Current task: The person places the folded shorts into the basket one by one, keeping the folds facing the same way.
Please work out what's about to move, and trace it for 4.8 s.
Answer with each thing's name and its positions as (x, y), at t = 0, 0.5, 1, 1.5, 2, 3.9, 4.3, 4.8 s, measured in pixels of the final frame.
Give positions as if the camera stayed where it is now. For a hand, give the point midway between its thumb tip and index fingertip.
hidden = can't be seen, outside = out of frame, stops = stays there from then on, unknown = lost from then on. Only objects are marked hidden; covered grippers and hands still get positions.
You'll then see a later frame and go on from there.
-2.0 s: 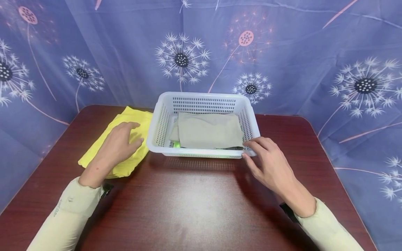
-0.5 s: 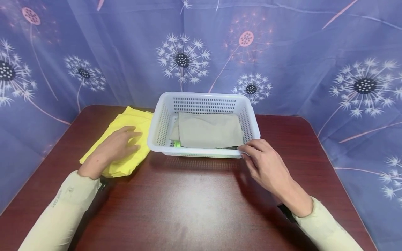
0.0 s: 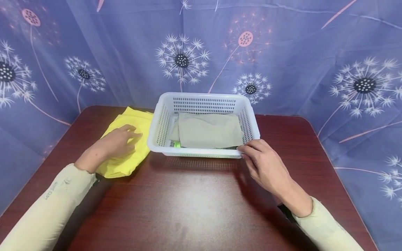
yellow folded shorts: (121, 142) (122, 142) (123, 145) (122, 148) (122, 152) (126, 168) (126, 169) (127, 172)
left hand: (140, 140) (136, 139) (134, 142) (133, 145) (134, 149) (136, 162) (136, 164) (133, 161)

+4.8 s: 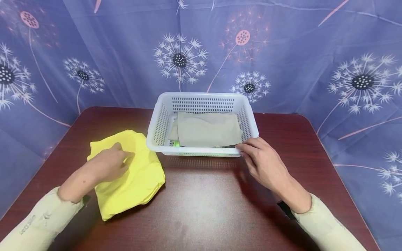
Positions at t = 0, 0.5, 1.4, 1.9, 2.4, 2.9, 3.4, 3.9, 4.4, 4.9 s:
yellow folded shorts: (127, 172) (128, 174) (130, 180) (131, 183) (133, 185) (138, 190) (142, 193) (146, 195) (148, 197) (149, 197)
left hand: (132, 161) (129, 163) (132, 175) (137, 175) (140, 179) (144, 185) (148, 188) (151, 189) (154, 191) (156, 192)

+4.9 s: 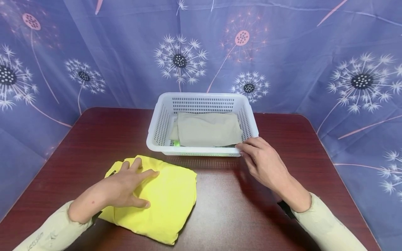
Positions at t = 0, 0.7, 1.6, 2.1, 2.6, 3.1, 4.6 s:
yellow folded shorts: (150, 197) (154, 198) (159, 198) (160, 198) (164, 198) (166, 197) (174, 197)
left hand: (157, 191) (161, 192) (166, 192) (167, 192) (170, 191) (172, 190) (179, 189)

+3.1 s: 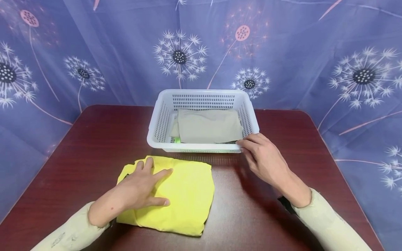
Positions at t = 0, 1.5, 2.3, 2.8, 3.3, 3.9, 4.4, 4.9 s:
yellow folded shorts: (166, 194) (175, 193) (178, 193) (182, 193) (186, 193) (189, 194) (192, 193) (195, 193)
left hand: (173, 187) (180, 186) (184, 185) (188, 185) (192, 186) (194, 186) (197, 186) (202, 185)

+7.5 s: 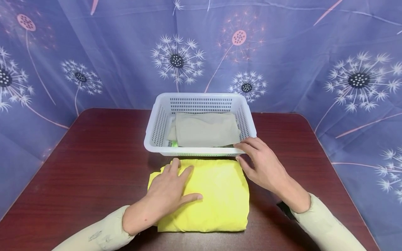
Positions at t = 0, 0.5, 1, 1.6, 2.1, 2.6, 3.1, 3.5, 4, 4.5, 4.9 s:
left hand: (199, 182) (188, 181) (179, 179) (172, 173) (166, 174) (164, 176) (164, 181) (164, 182) (165, 183) (167, 182) (168, 185)
right hand: (238, 152) (243, 154) (247, 156) (253, 161) (254, 164) (251, 167) (246, 172) (244, 176) (241, 179) (237, 183) (237, 182)

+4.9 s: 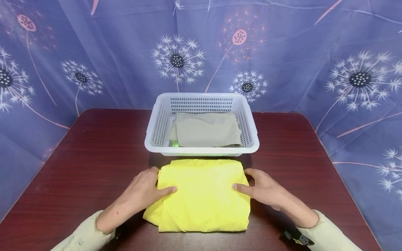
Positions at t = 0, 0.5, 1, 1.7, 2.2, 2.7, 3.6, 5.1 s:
left hand: (169, 185) (169, 182) (169, 182) (172, 186) (177, 186) (177, 186) (175, 188) (172, 189)

